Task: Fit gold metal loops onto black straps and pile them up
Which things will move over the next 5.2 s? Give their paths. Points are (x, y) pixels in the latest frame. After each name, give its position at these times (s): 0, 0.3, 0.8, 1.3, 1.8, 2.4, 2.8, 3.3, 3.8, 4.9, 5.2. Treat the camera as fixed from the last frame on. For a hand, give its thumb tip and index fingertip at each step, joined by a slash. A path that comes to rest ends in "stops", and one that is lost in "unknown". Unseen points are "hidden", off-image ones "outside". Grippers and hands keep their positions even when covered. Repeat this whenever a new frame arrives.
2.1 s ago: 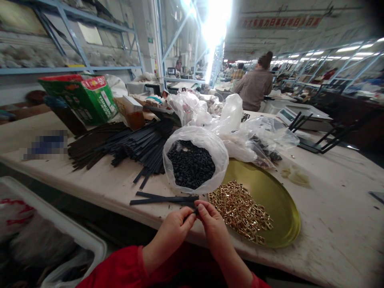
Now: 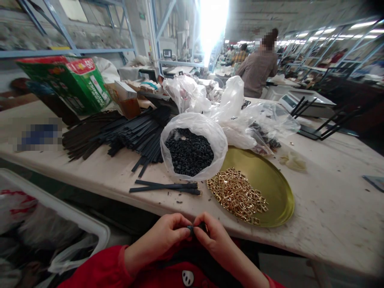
black strap: (192, 230) (192, 229) (190, 215) (160, 180) (167, 182) stops
black strap: hidden hidden hidden (143, 162) (150, 151) (172, 179) (136, 182) (171, 177) (184, 190) (196, 211) (193, 203)
small black keeper ring: hidden hidden hidden hidden hidden hidden hidden (194, 160) (192, 193) (193, 212) hidden
left hand: (191, 234)/(192, 233) (191, 233)/(191, 236) (191, 224)/(194, 227) (182, 192)/(182, 193) (155, 159)/(154, 160) (181, 196)/(181, 200) (177, 188)/(173, 190) (176, 181)/(181, 181) (189, 192)/(187, 197) (191, 218)/(195, 210) (191, 205)/(192, 210)
right hand: (194, 229)/(194, 230) (194, 231)/(187, 223) (193, 221)/(187, 211) (192, 193)/(188, 190) (190, 192)/(190, 182) (184, 195)/(184, 203) (192, 169)/(188, 171) (194, 161)/(192, 159) (194, 192)/(196, 195) (196, 213)/(195, 211) (208, 191)/(206, 191)

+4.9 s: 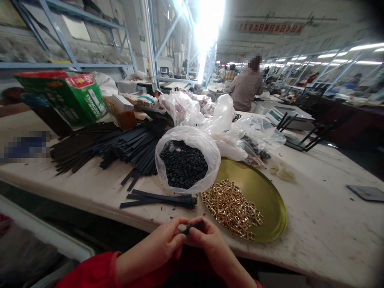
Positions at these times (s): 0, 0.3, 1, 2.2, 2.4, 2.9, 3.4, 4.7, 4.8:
black strap: (190, 229) (187, 219) (185, 210) (185, 228) (186, 227) (187, 227) (189, 226) (176, 196) (176, 196)
gold metal loop: hidden hidden (193, 212) (185, 227) (184, 227) (185, 228) (187, 228) hidden hidden
left hand: (185, 237)/(190, 227) (185, 222)/(187, 227) (193, 214)/(192, 215) (187, 234)/(186, 237) (188, 231)/(184, 237) (189, 231)/(183, 235) (190, 231)/(184, 235) (178, 198)/(176, 203) (178, 198)/(176, 202)
right hand: (190, 231)/(189, 228) (203, 206)/(201, 205) (192, 212)/(194, 214) (188, 230)/(188, 233) (189, 226)/(188, 233) (190, 223)/(191, 229) (193, 222)/(192, 229) (191, 177)/(190, 178) (192, 177)/(191, 178)

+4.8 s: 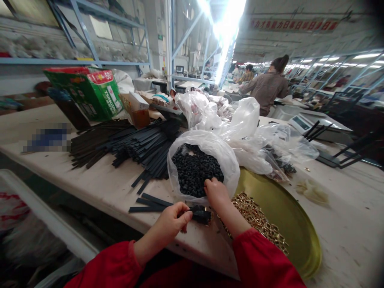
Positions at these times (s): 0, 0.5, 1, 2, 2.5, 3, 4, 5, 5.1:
black strap: (193, 213) (195, 206) (201, 232) (190, 246) (200, 255) (200, 272) (198, 264) (171, 203) (171, 203)
bunch of black straps: hidden hidden hidden hidden hidden hidden (158, 170) (157, 152) (158, 152)
small black keeper ring: hidden (206, 201) (207, 236) (199, 251) (204, 261) hidden hidden hidden hidden
left hand: (193, 213)/(190, 216) (199, 211)/(197, 215) (205, 238)/(204, 246) (200, 249)/(197, 247) (208, 267)/(203, 261) outside/(207, 279) (202, 272)/(203, 271) (165, 166)/(162, 157) (170, 167)/(166, 154)
right hand: (207, 187)/(205, 187) (207, 202)/(207, 196) (209, 237)/(209, 232) (204, 258)/(209, 254) (206, 253)/(209, 251) (208, 280)/(210, 284) (205, 271)/(203, 275) (203, 215)/(196, 206) (202, 215)/(196, 206)

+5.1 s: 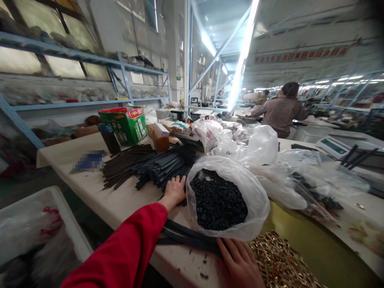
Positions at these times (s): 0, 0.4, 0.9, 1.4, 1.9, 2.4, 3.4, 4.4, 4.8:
black strap: hidden hidden hidden (164, 191) (197, 268) (204, 244) (222, 265) (227, 280) (229, 276)
bunch of black straps: (179, 176) (175, 175) (173, 189) (168, 193) (162, 201) stops
left hand: (189, 192)/(185, 177) (177, 185)/(181, 177) (171, 199)/(170, 193) (169, 196)/(167, 192) (171, 284)/(178, 266) (208, 250)/(212, 248) (225, 271)/(225, 283) (222, 280)/outside (234, 285)/outside
right hand: (226, 254)/(218, 241) (227, 254)/(220, 241) (226, 261)/(222, 246) (230, 280)/(221, 261) (226, 253)/(220, 251) (232, 212)/(229, 211) (246, 262)/(240, 250) (261, 269)/(262, 272) (268, 260)/(267, 266)

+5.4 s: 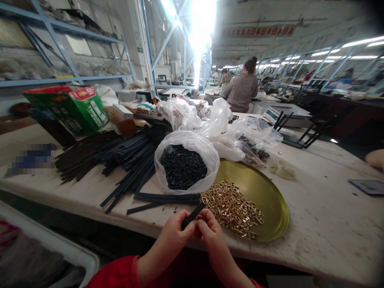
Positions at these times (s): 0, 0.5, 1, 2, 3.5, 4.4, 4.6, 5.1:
black strap: (188, 219) (184, 220) (183, 222) (188, 229) (185, 229) (182, 217) (180, 208) (179, 205)
gold metal loop: (197, 219) (193, 228) (199, 217) (188, 228) (187, 227) (181, 217) hidden hidden
left hand: (197, 221)/(196, 226) (191, 223)/(191, 228) (186, 225)/(185, 236) (189, 233)/(186, 238) (188, 234)/(184, 241) (182, 221)/(186, 217) (179, 210)/(181, 214) (177, 206)/(178, 210)
right hand: (195, 218)/(196, 221) (193, 234)/(196, 239) (201, 221)/(202, 217) (191, 231)/(192, 233) (189, 226)/(189, 230) (187, 210)/(186, 214) (195, 178)/(192, 180) (195, 174)/(194, 173)

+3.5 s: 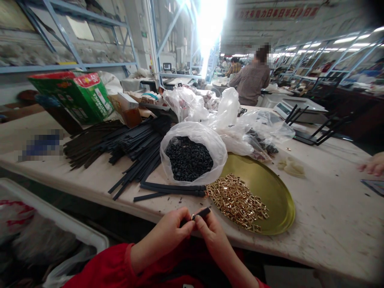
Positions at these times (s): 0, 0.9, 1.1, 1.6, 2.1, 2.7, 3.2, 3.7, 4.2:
black strap: (191, 218) (187, 207) (186, 199) (184, 195) (180, 185) (186, 198) (185, 208) (186, 214) (188, 216)
gold metal loop: (193, 217) (187, 207) hidden hidden hidden hidden hidden hidden hidden
small black keeper ring: hidden hidden hidden hidden (196, 177) (194, 196) (193, 206) (192, 210) (193, 214)
left hand: (194, 223)/(190, 229) (188, 210)/(191, 207) (185, 200)/(187, 204) (183, 196)/(183, 200) (181, 187)/(180, 192) (185, 199)/(183, 206) (181, 210)/(179, 216) (184, 216)/(182, 223) (188, 221)/(192, 223)
right hand: (196, 216)/(195, 219) (193, 201)/(192, 204) (200, 170)/(197, 171) (200, 166)/(199, 165) (196, 174)/(197, 176) (195, 196)/(195, 198) (194, 205)/(194, 206) (193, 210)/(193, 211) (195, 213)/(195, 211)

